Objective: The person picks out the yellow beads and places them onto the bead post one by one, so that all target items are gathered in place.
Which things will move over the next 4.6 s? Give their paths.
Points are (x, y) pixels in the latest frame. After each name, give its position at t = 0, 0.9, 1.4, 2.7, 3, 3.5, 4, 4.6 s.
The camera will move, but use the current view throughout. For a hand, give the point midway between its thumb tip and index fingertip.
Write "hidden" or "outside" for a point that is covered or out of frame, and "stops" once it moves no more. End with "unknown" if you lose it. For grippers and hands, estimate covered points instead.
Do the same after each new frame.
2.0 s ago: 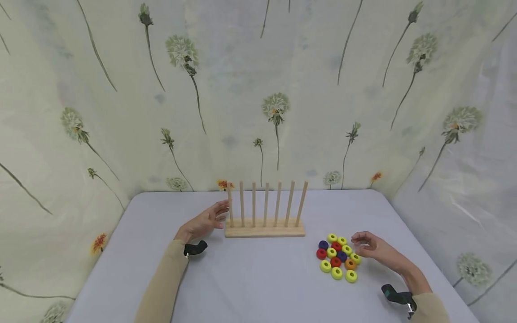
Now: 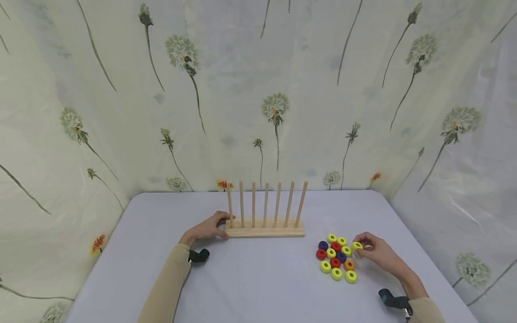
yellow bead: (357, 247) (325, 181) (310, 177) (296, 224) stops
right hand: (359, 242) (330, 181) (316, 177) (312, 181) (312, 182) (324, 186) (346, 211) (356, 242)

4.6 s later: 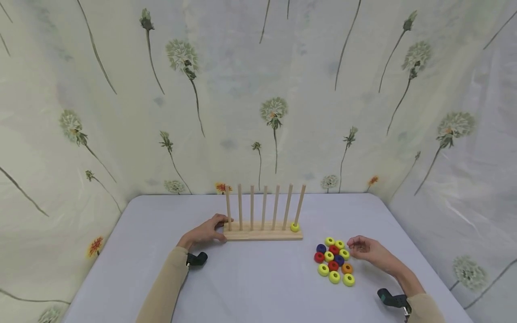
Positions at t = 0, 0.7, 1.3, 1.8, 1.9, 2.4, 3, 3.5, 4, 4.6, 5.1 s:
yellow bead: (344, 254) (344, 253) (345, 253) (345, 248) (345, 243) (337, 217) (316, 184) (307, 181) (305, 183) (296, 223) (296, 223)
right hand: (354, 245) (351, 252) (351, 252) (351, 245) (350, 241) (342, 215) (323, 184) (314, 181) (313, 183) (312, 184) (323, 190)

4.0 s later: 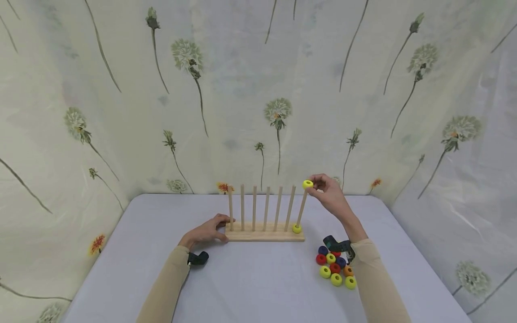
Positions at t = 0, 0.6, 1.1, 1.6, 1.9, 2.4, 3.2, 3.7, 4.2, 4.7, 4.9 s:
yellow bead: (308, 184) (298, 225) stops
yellow bead: (341, 246) (341, 246) (341, 246) (341, 246) (341, 246) (341, 245) (342, 243) (343, 226) (330, 202) (312, 183) (310, 180)
right hand: (316, 184) (315, 186) (326, 191) (343, 223) (350, 234) (347, 243) (347, 241) (348, 224) (336, 202) (320, 184) (317, 181)

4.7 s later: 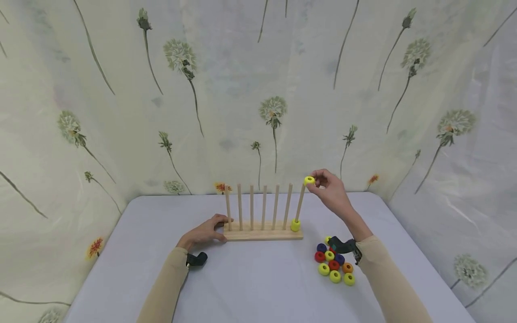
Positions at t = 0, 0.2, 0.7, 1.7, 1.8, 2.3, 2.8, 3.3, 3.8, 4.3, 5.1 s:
yellow bead: (309, 180) (307, 178) (305, 182) (297, 219) stops
yellow bead: (328, 240) (328, 240) (328, 240) (328, 240) (328, 240) (328, 240) (328, 240) (328, 240) (328, 238) (328, 229) (314, 179)
right hand: (317, 181) (314, 179) (312, 182) (314, 185) (316, 188) (331, 212) (339, 231) (335, 236) (334, 236) (335, 227) (322, 180)

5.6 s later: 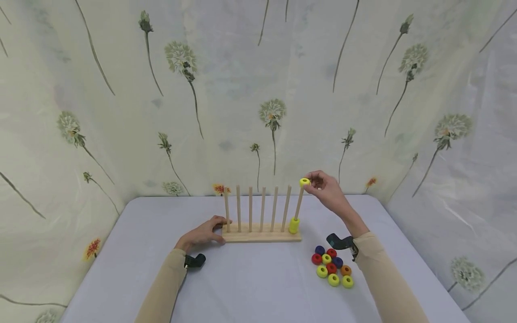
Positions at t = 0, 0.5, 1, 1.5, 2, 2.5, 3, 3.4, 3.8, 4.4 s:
yellow bead: (305, 182) (304, 185) (296, 217) stops
yellow bead: (347, 282) (347, 282) (347, 282) (347, 282) (347, 282) (347, 282) (347, 281) (347, 280) (349, 278) (341, 247)
right hand: (312, 182) (311, 185) (314, 189) (324, 213) (342, 245) (357, 268) (355, 277) (351, 276) (353, 274) (346, 244)

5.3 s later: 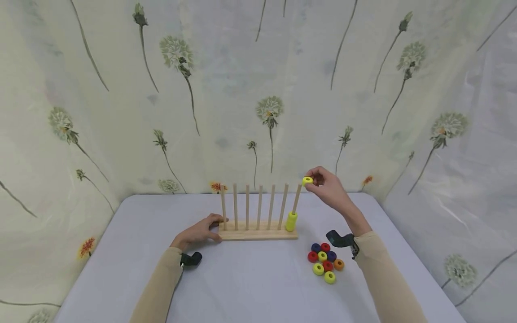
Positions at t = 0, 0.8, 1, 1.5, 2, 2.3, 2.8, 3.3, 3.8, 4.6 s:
yellow bead: (307, 180) (301, 181) (295, 209) stops
right hand: (314, 181) (307, 181) (308, 183) (310, 183) (323, 208) (335, 233) (345, 265) (339, 273) (335, 272) (337, 264)

